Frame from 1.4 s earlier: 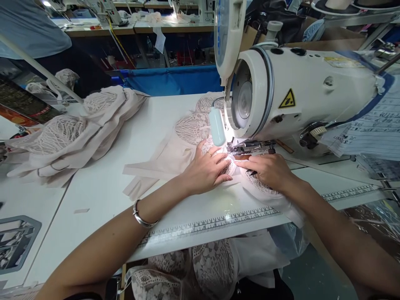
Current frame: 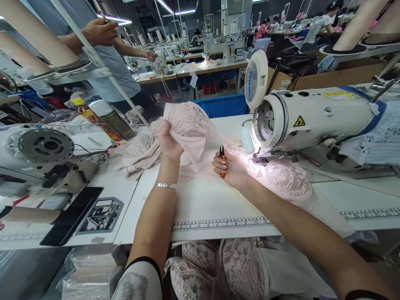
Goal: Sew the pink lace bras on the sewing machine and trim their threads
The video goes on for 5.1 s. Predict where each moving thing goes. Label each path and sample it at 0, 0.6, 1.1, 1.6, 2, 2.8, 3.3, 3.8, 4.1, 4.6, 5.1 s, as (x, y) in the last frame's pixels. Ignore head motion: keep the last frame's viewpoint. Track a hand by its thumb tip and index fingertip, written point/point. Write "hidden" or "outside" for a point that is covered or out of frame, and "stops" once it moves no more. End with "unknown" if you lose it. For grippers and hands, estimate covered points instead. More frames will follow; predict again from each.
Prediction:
pink lace bra: (189, 132) (162, 106) (226, 240) outside outside outside outside outside outside outside outside
orange and black thread snips: (222, 161) (225, 165) (260, 219) outside (317, 288) outside hidden hidden hidden hidden hidden
left hand: (164, 115)/(181, 111) (117, 99)/(141, 82) (227, 270)/(221, 287) outside (244, 275)/(223, 277) (258, 289)/(235, 286) outside outside (259, 292)/(250, 289) (242, 271)/(240, 273) (255, 299)/(244, 289)
right hand: (219, 145)/(220, 156) (219, 158)/(219, 173) (240, 231)/(251, 239) outside outside outside outside (313, 282)/(290, 282) outside (315, 278)/(322, 282) outside

